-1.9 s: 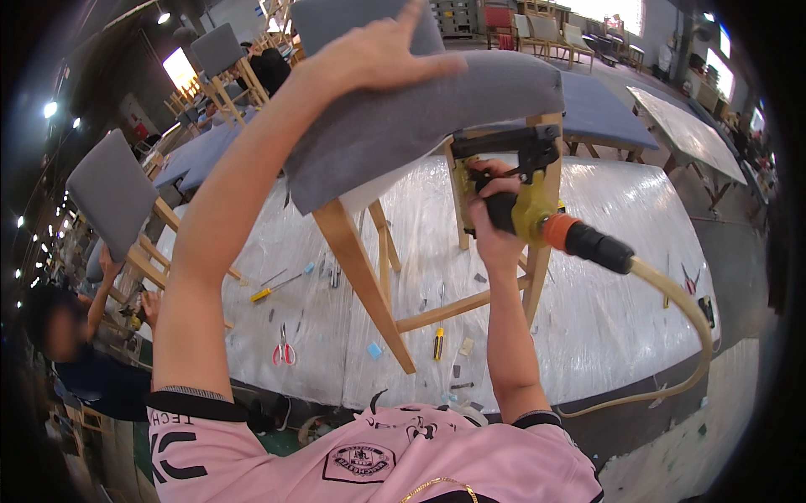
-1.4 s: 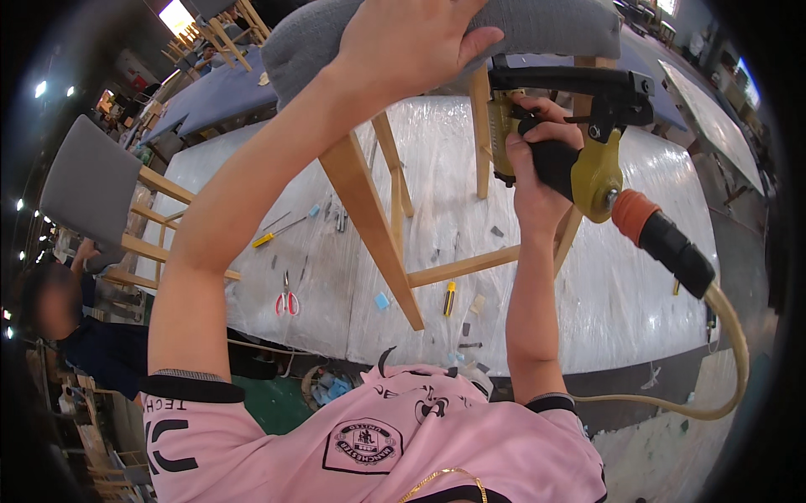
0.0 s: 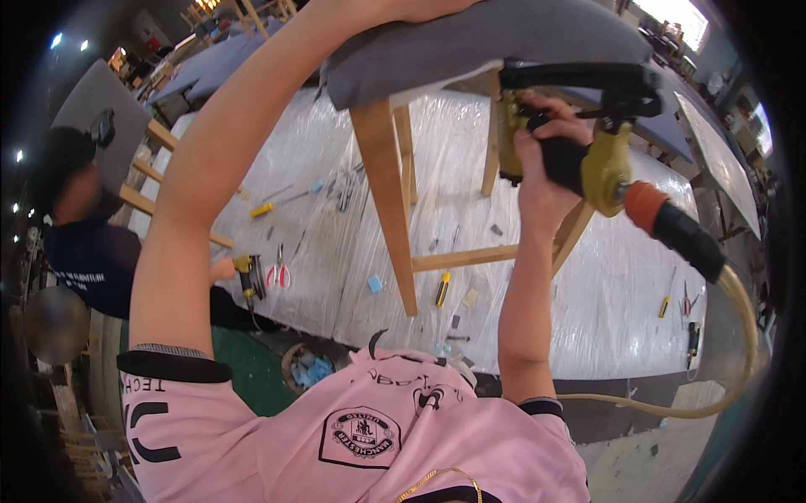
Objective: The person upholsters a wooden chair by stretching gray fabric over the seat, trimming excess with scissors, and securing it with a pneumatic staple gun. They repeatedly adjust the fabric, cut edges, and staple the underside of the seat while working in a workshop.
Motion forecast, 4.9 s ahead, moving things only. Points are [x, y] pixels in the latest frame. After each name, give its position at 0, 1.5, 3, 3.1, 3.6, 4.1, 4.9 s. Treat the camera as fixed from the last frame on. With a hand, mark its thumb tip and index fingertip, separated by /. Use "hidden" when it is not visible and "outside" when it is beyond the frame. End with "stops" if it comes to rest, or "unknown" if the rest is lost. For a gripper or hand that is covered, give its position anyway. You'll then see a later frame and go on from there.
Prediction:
wooden chair with gray upholstery: [466, 57] [504, 49] [487, 61] [486, 58] [476, 34] [472, 45] [512, 33]
yellow and black pneumatic staple gun: [573, 136] [544, 166] [505, 179] [509, 178] [507, 123] [486, 154] [537, 213]
left hand: outside [458, 68]/[523, 5] [443, 82]/[492, 6] [440, 79]/[490, 3] [458, 45]/outside [429, 57]/outside [428, 44]/outside
right hand: [521, 134]/[540, 133] [487, 163]/[500, 161] [464, 172]/[475, 176] [463, 169]/[474, 173] [472, 131]/[489, 128] [449, 152]/[463, 151] [502, 217]/[517, 200]

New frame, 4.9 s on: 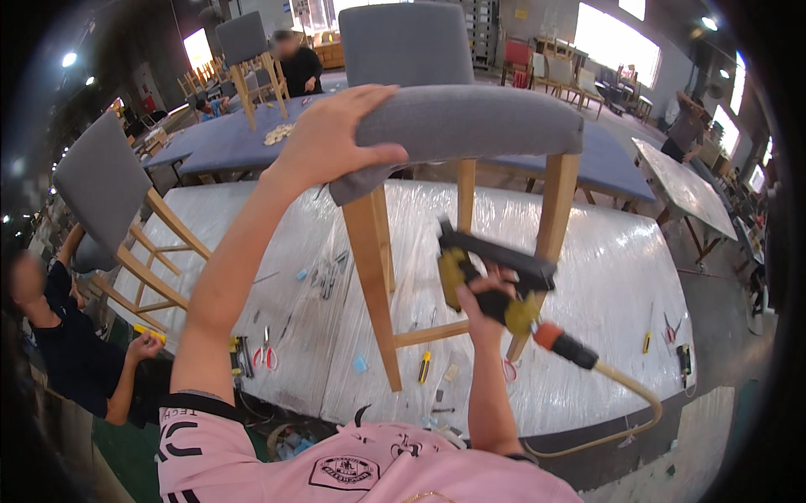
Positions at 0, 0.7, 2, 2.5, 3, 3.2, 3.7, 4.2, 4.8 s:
wooden chair with gray upholstery: [460, 136] [417, 100] [343, 97] [386, 91] [358, 91] [358, 76] [338, 144] [345, 145] [438, 165]
yellow and black pneumatic staple gun: [491, 283] [541, 407] [548, 398] stops
red and white scissors: [509, 367] [509, 367] [509, 367] [509, 367] [509, 367] [509, 367] [505, 369] [501, 371] [479, 409]
left hand: [394, 153]/[395, 93] [350, 117]/[328, 123] [264, 143]/[251, 126] [295, 125]/[277, 123] [277, 130]/[261, 138] [271, 129]/[276, 137] [289, 133]/[292, 134] [294, 133]/[296, 135] [343, 148]/[324, 149]
right hand: [466, 291]/[477, 275] [542, 399]/[539, 399] [475, 425]/[471, 418] [488, 410]/[487, 398] [477, 416]/[474, 410] [482, 414]/[480, 410] [495, 369]/[501, 359] [494, 383]/[505, 366] [471, 417]/[469, 421]

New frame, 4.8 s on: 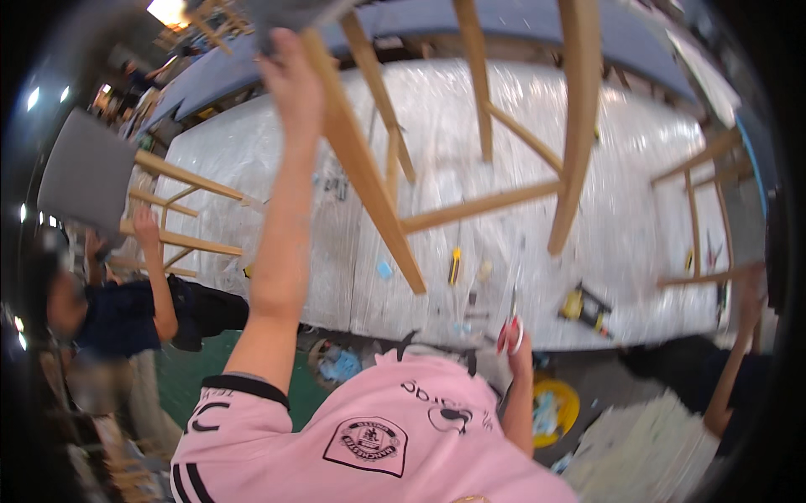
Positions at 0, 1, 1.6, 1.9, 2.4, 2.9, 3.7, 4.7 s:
wooden chair with gray upholstery: [428, 25] outside outside outside outside outside outside outside
red and white scissors: [513, 322] [330, 146] [331, 149] [322, 144] [323, 135] [358, 156] [499, 298] [496, 299]
left hand: [284, 30]/[278, 41] [304, 68]/[293, 54] [302, 64]/[292, 52] [295, 64]/[284, 51] [296, 58]/[281, 49] [296, 55]/[280, 46] [324, 33]/outside [321, 25]/outside
right hand: [505, 327]/[504, 331] [343, 145]/[384, 108] [341, 145]/[383, 122] [333, 139]/[376, 110] [330, 128]/[371, 102] [367, 153]/[398, 135] [498, 290]/[506, 287] [576, 298]/[567, 311]

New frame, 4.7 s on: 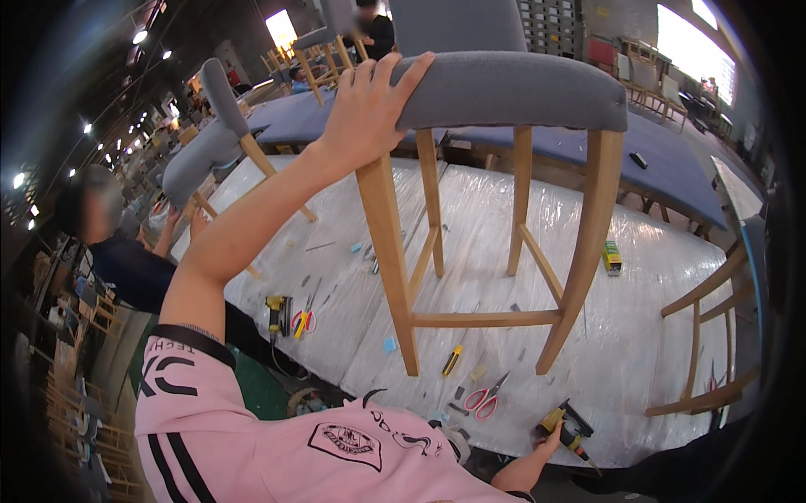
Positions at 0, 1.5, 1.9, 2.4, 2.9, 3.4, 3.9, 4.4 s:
wooden chair with gray upholstery: [485, 101] [444, 132] [447, 134] [454, 139] [458, 116] [443, 116] [440, 106] [443, 109]
yellow and black pneumatic staple gun: [565, 428] [450, 219] [421, 235] [398, 240] [427, 210] [432, 209] [444, 185] [453, 185]
left hand: [401, 125]/[429, 59] [415, 159]/[430, 75] [411, 147]/[431, 77] [399, 143]/[442, 90] [407, 131]/[419, 63] [384, 145]/[404, 62] [367, 145]/[406, 60] [365, 142]/[403, 58]
right hand: [561, 419]/[549, 430] [450, 227]/[464, 196] [420, 235]/[434, 208] [408, 245]/[416, 214] [418, 220]/[430, 190] [403, 218]/[408, 188] [407, 205]/[413, 180] [409, 207]/[414, 175]

